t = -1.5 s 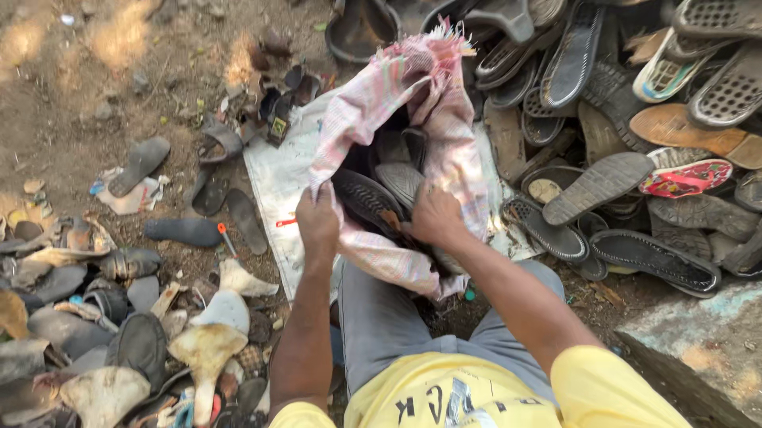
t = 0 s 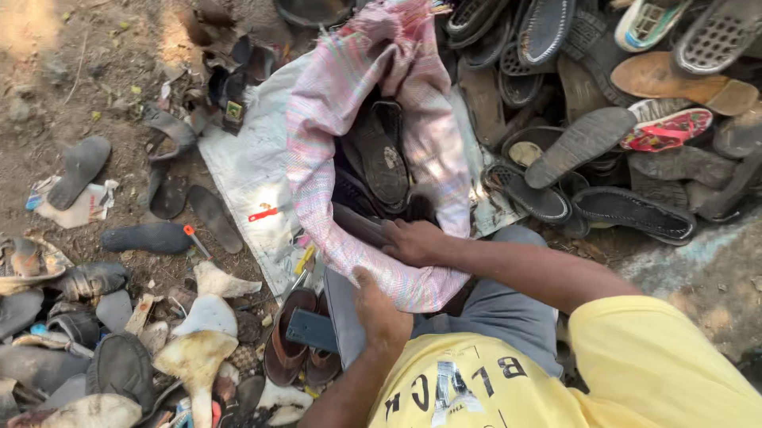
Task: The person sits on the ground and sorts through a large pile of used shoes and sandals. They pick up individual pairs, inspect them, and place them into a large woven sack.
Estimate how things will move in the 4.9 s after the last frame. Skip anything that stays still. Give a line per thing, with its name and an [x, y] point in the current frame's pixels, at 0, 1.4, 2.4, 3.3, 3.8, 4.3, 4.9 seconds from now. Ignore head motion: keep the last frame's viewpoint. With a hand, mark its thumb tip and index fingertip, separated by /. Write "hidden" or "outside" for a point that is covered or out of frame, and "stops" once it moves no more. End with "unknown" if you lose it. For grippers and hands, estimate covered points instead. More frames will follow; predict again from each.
pink striped woven sack: [379, 166] [388, 142] [388, 142] [380, 154] [396, 150] [412, 138] [414, 126]
bunch of dark ribbed soles: [363, 226] [374, 210] [374, 210] hidden hidden hidden hidden
stack of soles with grey treaded top: [580, 146] [568, 153] [581, 207] [520, 202] [577, 156] [429, 105] [430, 100]
dark rimmed sole: [527, 193] [527, 193] [555, 155] [389, 174] [412, 163] stops
left hand: [359, 277]/[375, 270] [478, 317]/[473, 308] [534, 156]/[534, 150] [383, 188]/[373, 197] [404, 70]/[430, 42] [454, 6]/outside [445, 1]/outside
right hand: [383, 256]/[386, 232] [562, 158]/[569, 166] [594, 227]/[595, 217] [530, 220]/[551, 190] [576, 192]/[591, 150] [426, 117]/[454, 124] [405, 122]/[442, 79]

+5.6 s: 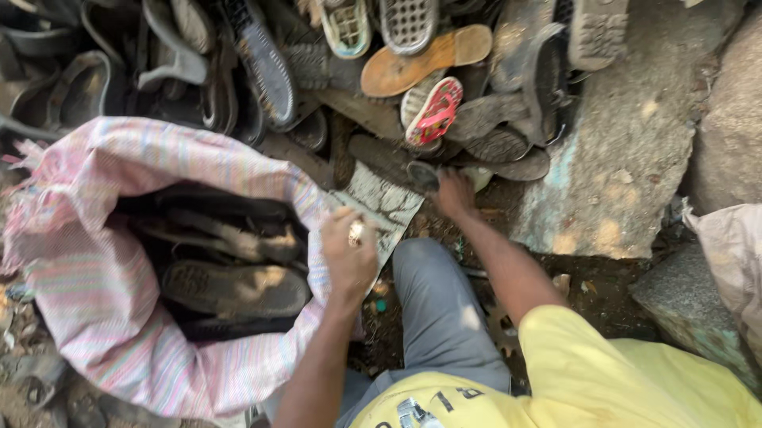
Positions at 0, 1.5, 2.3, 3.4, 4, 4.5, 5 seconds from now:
pink striped woven sack: [173, 264] [173, 264] [216, 263] [180, 290] [177, 288] [186, 275] [210, 243]
orange-tan sole: [426, 61] [489, 205] [164, 221] stops
small red flip-flop: [433, 111] [488, 244] [217, 295] hidden [156, 262] [148, 267] [128, 283]
small black white-edged sole: [426, 177] [512, 256] [240, 270] [198, 259] [210, 256] [219, 253] [219, 253]
left hand: [367, 226]/[356, 212] [445, 220]/[436, 201] [70, 317]/[52, 332] [59, 341]/[52, 336] outside outside/[24, 353] [105, 372]/outside
right hand: [436, 193]/[445, 171] [463, 270]/[483, 248] [228, 309]/[248, 269] [195, 301]/[210, 254] [186, 275]/[187, 237] [171, 258]/[170, 223] [273, 245]/[290, 205]

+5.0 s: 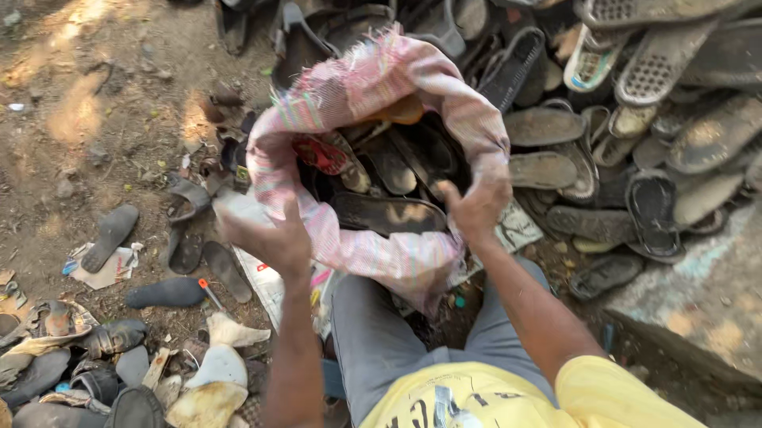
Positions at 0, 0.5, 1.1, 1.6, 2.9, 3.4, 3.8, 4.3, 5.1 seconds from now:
pink striped woven sack: [381, 166] [349, 162] [356, 163] [356, 163] [356, 163] [356, 163] [356, 163] [365, 160] [381, 196]
pair of beige flat soles: [542, 147] [542, 147] [542, 147] [542, 147] [542, 235] [573, 274] [451, 201] [382, 199] [382, 199]
stack of soles with black stitched top: [654, 214] [654, 214] [654, 214] [711, 166] [636, 172] [684, 177] [655, 196] [684, 156] [366, 274]
left hand: [297, 200]/[233, 211] [333, 251]/[330, 243] [388, 278]/[361, 262] [523, 179]/[515, 156] [539, 237]/[527, 231] [572, 272]/[569, 265] [453, 213]/[443, 200] [440, 283]/[422, 241] [422, 336]/[424, 330]
right hand: [435, 190]/[469, 166] [451, 232]/[449, 227] [608, 216]/[645, 208] [697, 167]/[700, 172] [635, 196]/[673, 185] [660, 196]/[706, 177] [635, 213]/[672, 201] [649, 190]/[701, 152] [381, 283]/[383, 246]

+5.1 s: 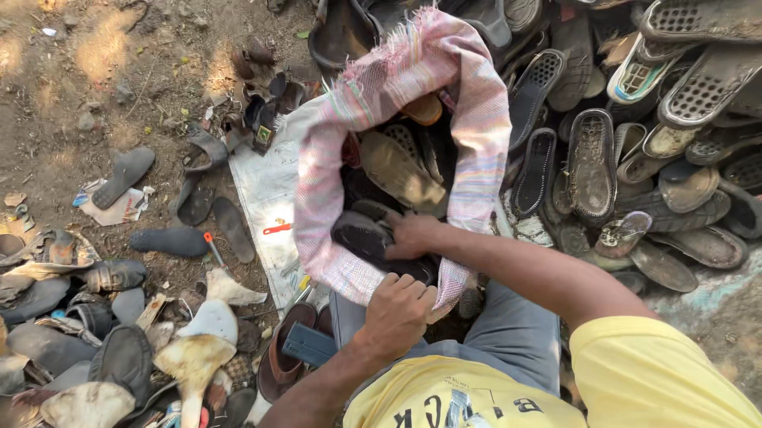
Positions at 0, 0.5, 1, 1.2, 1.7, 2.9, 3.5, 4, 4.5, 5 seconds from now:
pink striped woven sack: [402, 166] [391, 160] [376, 149] [376, 149] [376, 149] [376, 149] [376, 149] [376, 149] [395, 160] [419, 150]
black stitched sole bunched with brown sole: [535, 172] [535, 172] [535, 172] [535, 172] [532, 159] [557, 165] [565, 195] [346, 109] [420, 165] [491, 150]
bunch of grey soles with red logo: hidden [583, 260] [583, 260] [583, 260] [590, 246] [641, 224] [689, 272] [489, 179] [511, 169] [511, 169]
left hand: [426, 309]/[428, 303] [450, 312]/[449, 306] [476, 295]/[470, 265] [533, 305]/[533, 288] [535, 180]/[519, 176] [573, 177]/[549, 165] [586, 221]/[578, 206] [378, 154]/[376, 145] [423, 193]/[396, 174] [495, 201]/[461, 161]
right hand: [388, 253]/[396, 218] [375, 261]/[388, 219] [486, 227]/[489, 231] [463, 241]/[470, 244] [580, 259]/[598, 250] [626, 225]/[634, 239] [651, 268]/[653, 256] [458, 145]/[450, 140] [496, 165]/[503, 160] [523, 186]/[517, 182]

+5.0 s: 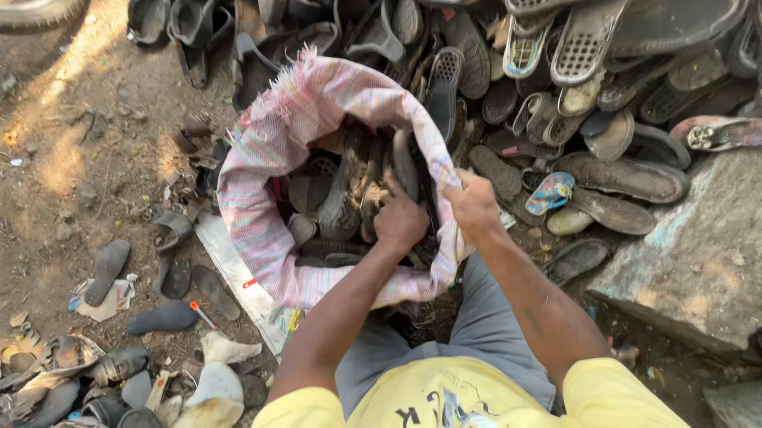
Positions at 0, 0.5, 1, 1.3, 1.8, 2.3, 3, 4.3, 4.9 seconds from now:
pink striped woven sack: [343, 184] [348, 197] [382, 188] [378, 186] [382, 200] [369, 214] [332, 215] [332, 215] [375, 203]
black stitched sole bunched with brown sole: [407, 166] [412, 172] [421, 196] stops
bunch of large perforated soles: [583, 33] [583, 33] [583, 33] [583, 33] [583, 33] [583, 33] [594, 26] [618, 160] [375, 224]
white and teal grid sole: [524, 50] [524, 50] [524, 50] [524, 50] [524, 50] [524, 50] [524, 50] [520, 196] [322, 255]
left hand: [426, 212]/[385, 183] [433, 204]/[407, 176] [314, 250]/[267, 271] [288, 276]/[294, 266] [278, 290]/[275, 279] [282, 290]/[287, 280] [448, 139]/[432, 112] [534, 144]/[523, 130] [306, 165]/[307, 157]
right hand: [439, 192]/[435, 190] [451, 215]/[447, 209] [348, 209]/[325, 188] [342, 187]/[352, 156] [294, 236]/[318, 215] [273, 211]/[275, 191] [611, 39]/[596, 60] [601, 206]/[593, 206] [390, 247]/[389, 255]

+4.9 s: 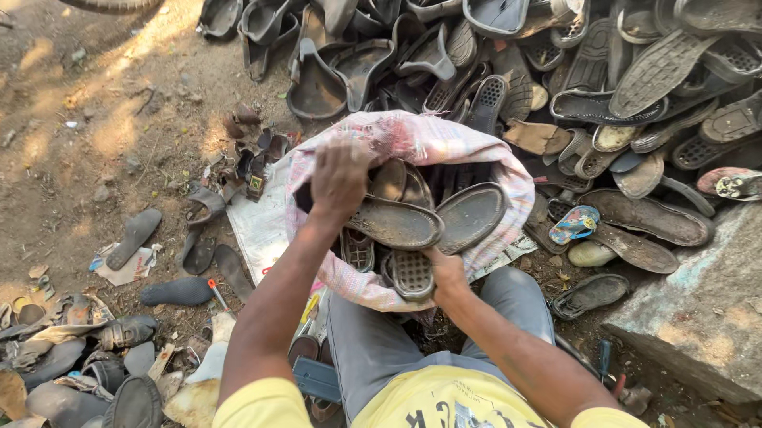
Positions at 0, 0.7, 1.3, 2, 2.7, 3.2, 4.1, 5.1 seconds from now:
pink striped woven sack: [407, 208] [398, 184] [407, 177] [410, 200] [390, 190] [365, 184] [350, 189] [350, 189]
bunch of large perforated soles: [411, 224] [373, 166] [378, 172] [385, 157] stops
white and teal grid sole: [357, 246] [360, 221] stops
long brown hollow sole: [649, 218] [649, 218] [649, 218] [649, 218] [649, 218] [649, 218] [649, 218] [598, 244]
flat brown worn sole: [635, 250] [635, 250] [635, 250] [635, 250] [635, 250] [635, 250] [635, 250] [557, 208]
dark olive treaded sole: [529, 208] [529, 208] [529, 208] [529, 208] [529, 208] [529, 208] [529, 208] [512, 198]
left hand: [355, 159]/[356, 153] [318, 58]/[322, 63] [330, 66]/[334, 64] [323, 100]/[327, 85] [342, 259]/[310, 270] [328, 293]/[322, 273] [515, 211]/[499, 197] [531, 228]/[508, 224]
right hand: [422, 248]/[419, 256] [381, 176]/[384, 177] [437, 170]/[433, 142] [392, 132]/[388, 115] [489, 206]/[506, 205] [475, 196]/[472, 196] [632, 256]/[676, 225] [579, 270]/[614, 266]

